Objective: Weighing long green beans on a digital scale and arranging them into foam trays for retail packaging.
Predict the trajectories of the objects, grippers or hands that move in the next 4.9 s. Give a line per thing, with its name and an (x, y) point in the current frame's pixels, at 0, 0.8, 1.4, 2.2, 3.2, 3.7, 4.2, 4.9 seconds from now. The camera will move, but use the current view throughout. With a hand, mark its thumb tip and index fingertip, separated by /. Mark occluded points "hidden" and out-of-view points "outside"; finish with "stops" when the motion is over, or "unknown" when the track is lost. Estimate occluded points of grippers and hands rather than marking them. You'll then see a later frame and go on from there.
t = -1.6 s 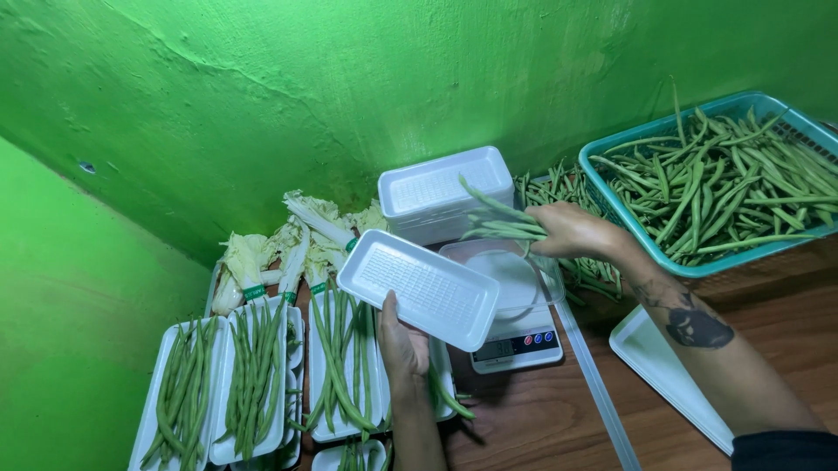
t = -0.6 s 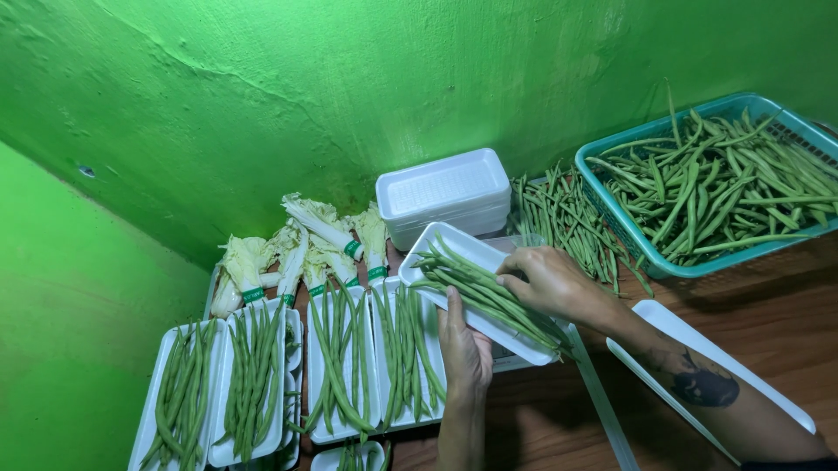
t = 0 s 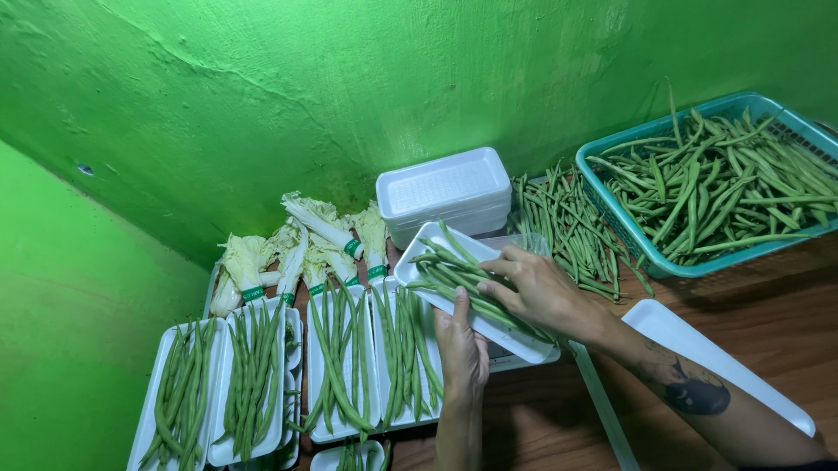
white foam tray: (477, 293) (453, 291) (396, 322) (377, 395) (373, 386) stops
bunch of green beans: (474, 288) (454, 293) (399, 324) (382, 398) (375, 392) stops
handful of green beans: hidden hidden hidden hidden (711, 183) (719, 173) (718, 158) (678, 196)
long green bean: hidden hidden hidden hidden hidden hidden (753, 75) (759, 159)
left hand: (461, 289)/(451, 269) (412, 297)/(406, 319) (332, 344)/(301, 350) (256, 383)/(223, 383) (410, 270)/(390, 246) (411, 268)/(394, 246) (413, 269)/(398, 245) (445, 270)/(444, 247)
right hand: (483, 288)/(480, 263) (555, 248)/(530, 242) (462, 292)/(453, 291) (435, 346)/(427, 338) (662, 189)/(747, 185) (676, 173)/(741, 161) (670, 188)/(697, 154) (729, 134)/(681, 174)

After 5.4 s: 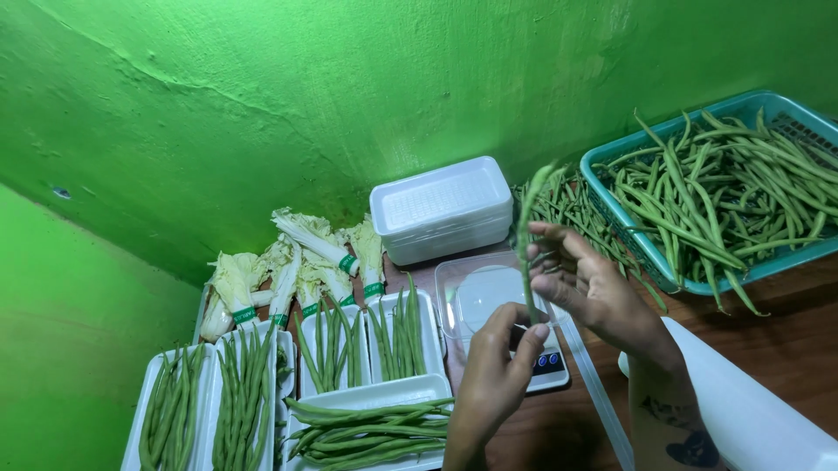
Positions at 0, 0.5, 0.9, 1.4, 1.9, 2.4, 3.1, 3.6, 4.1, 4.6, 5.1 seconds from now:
long green bean: (524, 242) (449, 298) (501, 310) (505, 279) (519, 280) stops
long green bean: hidden hidden hidden (687, 233) (687, 218) (715, 223) (540, 362) (644, 280) (502, 286) (498, 280) (510, 294)
left hand: (545, 324)/(544, 331) (493, 306)/(494, 297) (450, 303)/(450, 301) (403, 303)/(406, 290) (430, 304)/(434, 292) (452, 307)/(461, 294) (546, 343)/(568, 327) (538, 354)/(546, 352) (441, 316)/(449, 300) (437, 314)/(444, 293) (435, 311)/(427, 283)
right hand: (537, 283)/(526, 229) (534, 332)/(508, 299) (554, 320)/(533, 303) (531, 272)/(523, 245) (706, 233)/(704, 217) (748, 231)/(748, 221) (551, 327)/(566, 302) (710, 232)/(749, 244) (535, 312)/(522, 296) (525, 290)/(514, 272) (553, 252)/(542, 232)

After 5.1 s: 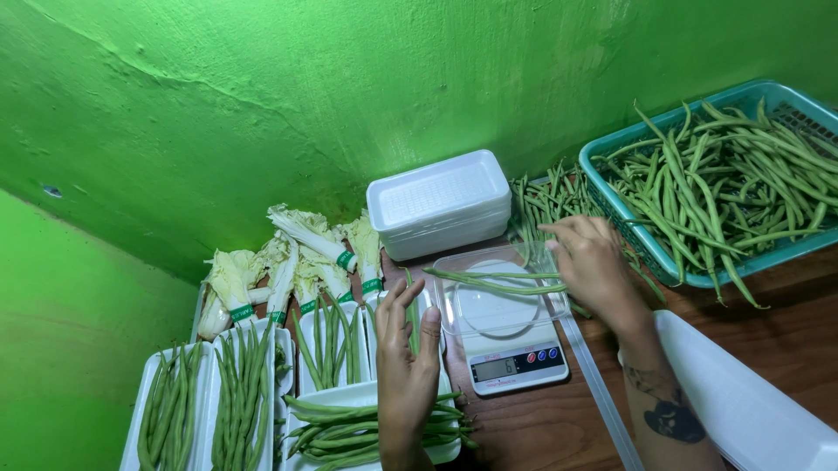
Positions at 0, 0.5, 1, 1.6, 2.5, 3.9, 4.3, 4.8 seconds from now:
long green bean: hidden (682, 202) (622, 266) (542, 313) (497, 307) (523, 301) stops
long green bean: hidden hidden hidden hidden hidden (587, 289) (543, 306) (542, 307)
left hand: (432, 307)/(423, 279) (439, 308)/(435, 280) (471, 314)/(468, 286) (542, 344)/(552, 343) (439, 313)/(446, 290) (502, 319)/(511, 301) (539, 336)/(548, 331) (492, 322)/(502, 306)
right hand: (551, 246)/(540, 227) (703, 215)/(704, 205) (637, 256)/(671, 250) (543, 290)/(561, 302) (537, 326)/(520, 318) (596, 274)/(583, 262) (547, 296)/(538, 282) (578, 315)/(573, 304)

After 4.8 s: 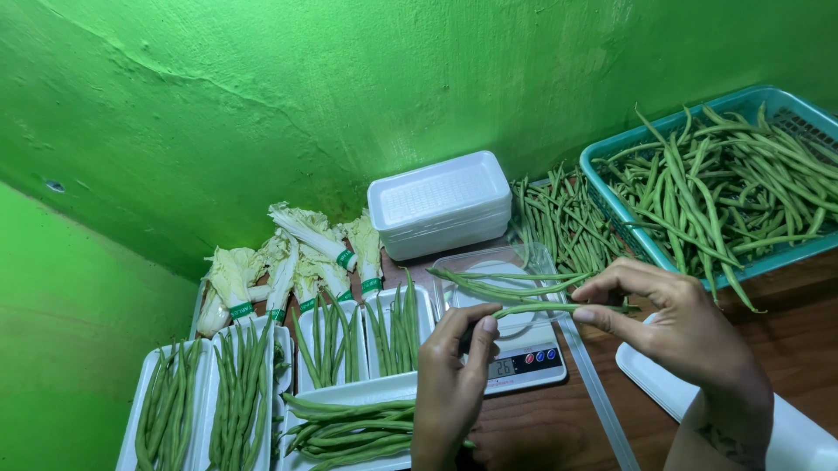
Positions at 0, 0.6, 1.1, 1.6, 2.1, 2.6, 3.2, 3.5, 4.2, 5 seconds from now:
long green bean: (543, 307) (514, 264) stops
long green bean: hidden hidden (678, 218) (553, 342) (556, 310) (514, 256) (508, 275) stops
long green bean: hidden hidden hidden hidden hidden hidden (693, 227) (703, 207) (547, 374) (570, 301)
left hand: (494, 322)/(504, 307) (447, 308)/(442, 285) (459, 312)/(456, 289) (531, 332)/(541, 318) (532, 345)/(535, 332) (443, 310)/(452, 296) (452, 312)/(462, 302) (455, 314)/(464, 302) (553, 337)/(562, 319) (514, 352)/(522, 343)
right hand: (579, 316)/(574, 305) (619, 229)/(625, 210) (698, 239)/(698, 230) (569, 317)/(564, 297) (583, 287)/(600, 286) (563, 273)/(563, 254) (689, 267)/(685, 247) (736, 210)/(739, 207) (531, 323)/(547, 328) (611, 259)/(656, 205)

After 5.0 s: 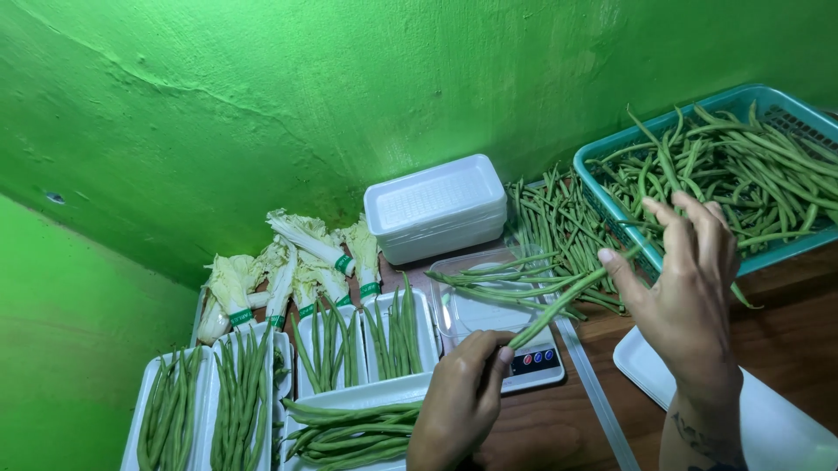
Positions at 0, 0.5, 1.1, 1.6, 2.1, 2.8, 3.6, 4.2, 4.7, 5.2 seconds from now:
long green bean: (566, 300) (502, 301) (497, 278) (497, 278) (497, 278) (497, 278) hidden hidden hidden hidden
long green bean: hidden hidden (699, 211) (696, 206) (522, 326) (534, 320) (496, 275) (504, 271) stops
long green bean: (712, 235) (712, 235) (712, 235) (712, 235) (712, 235) (712, 235) (712, 235) (711, 229) (654, 255) (537, 307)
left hand: (511, 352)/(520, 342) (432, 317)/(443, 305) (435, 318)/(441, 302) (440, 320)/(447, 303) (534, 340)/(533, 314) (529, 345)/(539, 345) (440, 317)/(440, 296) (441, 319)/(442, 300) (464, 322)/(466, 302) (540, 340)/(547, 341)
right hand: (606, 257)/(649, 203) (556, 302)/(546, 287) (670, 257)/(675, 227) (709, 238)/(711, 228) (531, 319)/(532, 316) (552, 287)/(535, 273) (550, 292)/(542, 286) (724, 270)/(742, 250) unknown

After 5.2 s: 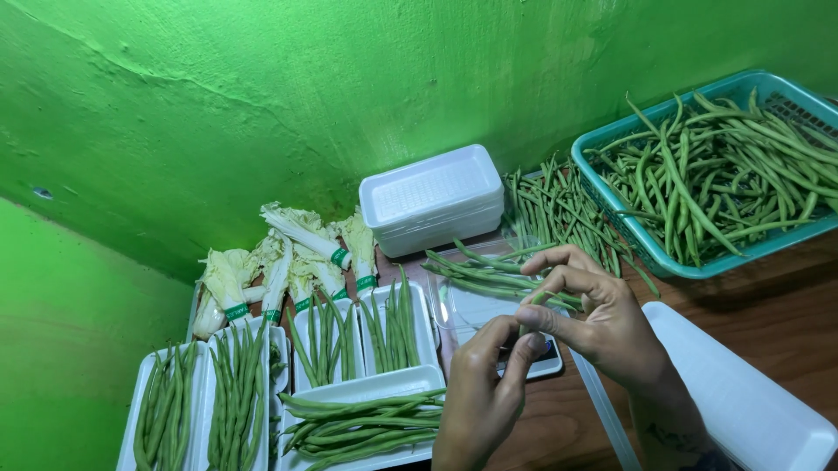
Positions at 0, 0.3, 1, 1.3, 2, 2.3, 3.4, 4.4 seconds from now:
long green bean: (534, 304) (591, 285) (497, 308) (502, 282) (502, 282) (502, 282) (502, 282) hidden
long green bean: hidden hidden hidden hidden hidden hidden (582, 269) (508, 269)
left hand: (537, 335)/(544, 335) (540, 351)/(544, 349) (432, 308)/(438, 295) (430, 307)/(430, 284) (430, 309)/(431, 287) (430, 308)/(431, 286) (483, 313)/(483, 290) (479, 325)/(483, 304)
right hand: (525, 311)/(531, 315) (633, 240)/(645, 248) (549, 312)/(538, 306) (540, 274)/(538, 247) (642, 236)/(640, 223) (629, 236)/(626, 221) (592, 257)/(587, 247) (547, 283)/(536, 241)

